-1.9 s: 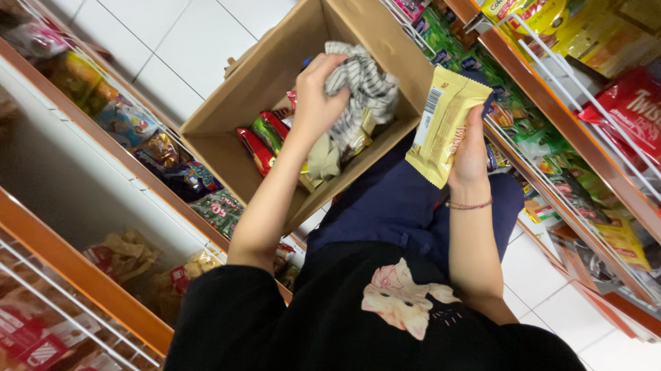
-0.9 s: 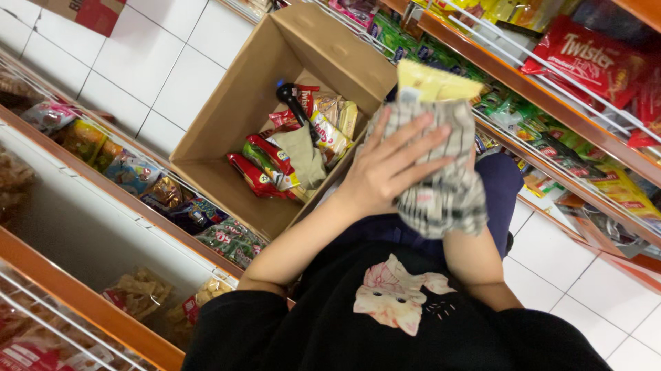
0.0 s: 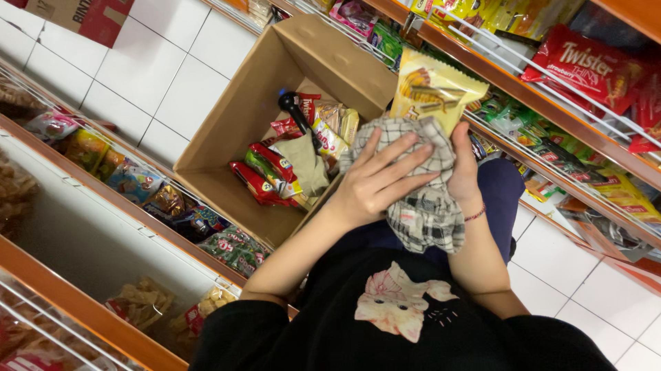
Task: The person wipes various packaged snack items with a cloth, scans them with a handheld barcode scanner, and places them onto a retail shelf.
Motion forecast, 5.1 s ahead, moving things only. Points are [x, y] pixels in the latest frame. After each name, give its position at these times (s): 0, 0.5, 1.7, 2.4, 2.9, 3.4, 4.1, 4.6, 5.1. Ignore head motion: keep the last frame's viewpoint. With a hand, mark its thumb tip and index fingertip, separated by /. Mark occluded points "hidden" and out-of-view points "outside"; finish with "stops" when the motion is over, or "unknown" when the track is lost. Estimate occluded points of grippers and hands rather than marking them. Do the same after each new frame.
yellow Twister snack pack: [434, 103] [407, 99] [372, 122] [347, 118] [390, 104] [421, 104] [419, 97] [413, 95] [478, 106]
checkered cloth: [415, 180] [409, 172] [332, 105] stops
black handheld barcode scanner: [296, 113] [296, 113] [287, 109] [294, 109] [332, 129] [366, 142] [337, 111] [352, 114] [345, 126]
left hand: [409, 183]/[429, 168] [406, 176]/[420, 147] [306, 114]/[308, 119] [307, 109]/[306, 111] [340, 161]/[324, 133] [358, 167]/[347, 135] [339, 139]/[325, 113] [349, 124]/[340, 107] [443, 109]/[441, 77]
right hand: [466, 124]/[431, 107] [423, 127]/[400, 113] [373, 103]/[358, 93] [355, 121]/[355, 87] [403, 109]/[406, 72] [434, 113]/[439, 76] [428, 110]/[441, 75] [423, 118]/[433, 81] [471, 147]/[478, 126]

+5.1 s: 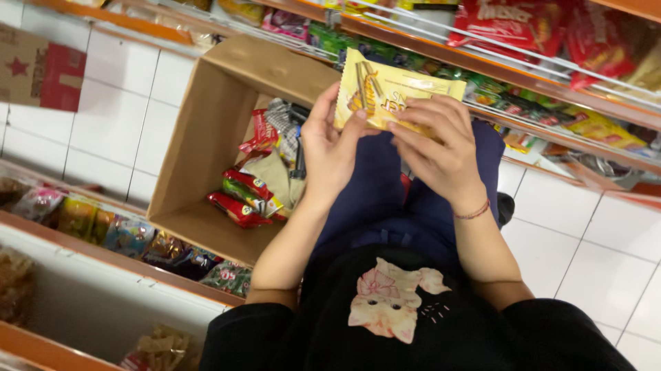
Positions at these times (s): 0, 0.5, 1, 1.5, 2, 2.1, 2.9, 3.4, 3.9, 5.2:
yellow Twister snack pack: [398, 98] [536, 155] outside outside outside outside outside stops
red Twister snack pack: [261, 132] [261, 132] [261, 132] [261, 132] [261, 132] [261, 132] [261, 132] [261, 132] [251, 126] [240, 113]
left hand: [362, 110]/[352, 80] [513, 145]/[526, 90] [588, 117]/[592, 92] [617, 116]/outside [595, 124]/[628, 74] [594, 125]/[626, 74] [595, 126]/[627, 74] [459, 142]/[474, 96] [240, 134]/[232, 126] [229, 136]/[223, 128]
right hand: [398, 141]/[393, 122] [518, 163]/[564, 120] [657, 154]/outside outside outside outside [645, 117]/outside [519, 110]/[536, 92] [275, 117]/[265, 106] [246, 138]/[231, 103]

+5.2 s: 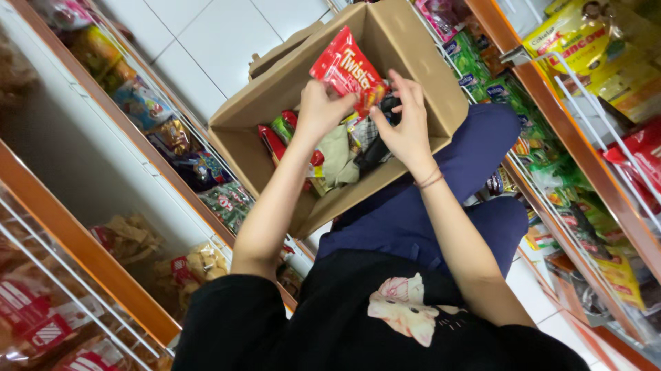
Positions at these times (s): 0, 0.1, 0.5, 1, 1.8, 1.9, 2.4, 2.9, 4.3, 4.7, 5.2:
red Twister snack pack: [349, 70] [362, 79] [480, 140] [628, 177] [615, 159] [616, 159] outside stops
brown and white sesame sticks pack: hidden hidden [334, 112] [334, 112] [334, 112] [334, 112] [334, 112] hidden [488, 105] [455, 122] [448, 120]
pale green cloth: [337, 160] [337, 160] [337, 160] [337, 160] [337, 160] [337, 160] [337, 160] [337, 160] [354, 160] [347, 158] [418, 131]
left hand: [355, 95]/[352, 84] [369, 106]/[365, 86] [481, 152]/[482, 125] [651, 185]/outside outside outside [508, 138]/[517, 122] [353, 97]/[347, 93] [365, 133]/[357, 123] [351, 132]/[352, 129] [419, 168]/[416, 128]
right hand: [375, 110]/[390, 72] [384, 116]/[416, 71] [529, 171]/[560, 159] outside outside outside [595, 175]/[639, 169] [395, 108]/[397, 91] [486, 100]/[481, 90] [478, 116]/[455, 102] [436, 138]/[439, 109]

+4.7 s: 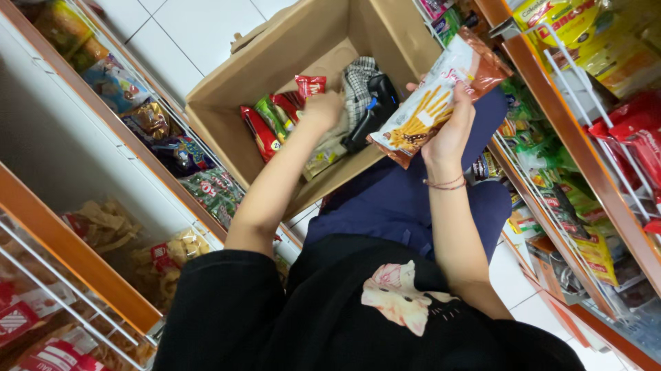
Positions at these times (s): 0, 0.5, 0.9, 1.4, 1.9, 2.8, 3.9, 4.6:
brown and white sesame sticks pack: [439, 98] [432, 96] [460, 104] [502, 117] [553, 132] [517, 151] [493, 136] [470, 124]
pale green cloth: [330, 134] [399, 85] [476, 98] [523, 125] [453, 147] [467, 213] [447, 169] [339, 124]
left hand: [334, 107]/[336, 104] [400, 131]/[398, 86] [475, 148]/[483, 108] [507, 178]/[544, 143] [438, 193]/[463, 164] [447, 236]/[476, 229] [436, 194]/[468, 186] [364, 124]/[355, 97]
right hand: [461, 84]/[440, 71] [419, 106]/[422, 76] [497, 119]/[477, 86] [536, 138]/[513, 107] outside [607, 141]/[579, 113] [586, 155]/[557, 100] [566, 122]/[522, 87]

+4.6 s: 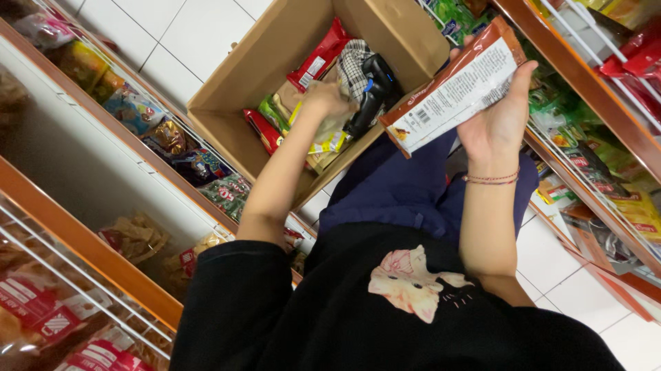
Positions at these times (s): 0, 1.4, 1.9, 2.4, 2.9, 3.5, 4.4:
checkered cloth: [354, 67] [414, 39] [429, 62] [377, 85] [439, 119] [449, 142] [365, 133]
brown and white sesame sticks pack: [452, 88] [420, 114] [463, 98] [511, 80] [484, 121] [453, 87] [479, 86]
left hand: [353, 110]/[341, 87] [426, 90]/[413, 36] [420, 132]/[426, 89] [364, 124]/[360, 99] [430, 186]/[405, 133] [433, 180]/[456, 153] [356, 160]/[366, 137]
right hand: [539, 60]/[488, 34] [458, 84]/[422, 63] [487, 78]/[452, 53] [613, 83]/[584, 36] [535, 76]/[512, 58] [497, 79]/[456, 64] [556, 61]/[504, 37]

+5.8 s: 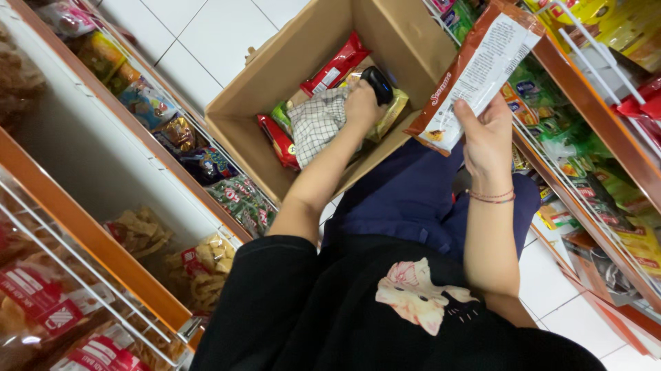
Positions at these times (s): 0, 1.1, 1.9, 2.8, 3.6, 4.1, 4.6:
black handheld barcode scanner: [375, 88] [434, 152] [378, 92] [407, 149] hidden hidden hidden
brown and white sesame sticks pack: [475, 74] [494, 61] [481, 70] [531, 68] outside outside outside
left hand: [382, 106]/[362, 86] [436, 192]/[432, 161] [376, 124]/[361, 86] [500, 146]/[512, 79] outside outside outside
right hand: [457, 101]/[466, 78] [494, 88]/[488, 60] [488, 91]/[487, 58] [532, 125]/[567, 85] outside outside outside

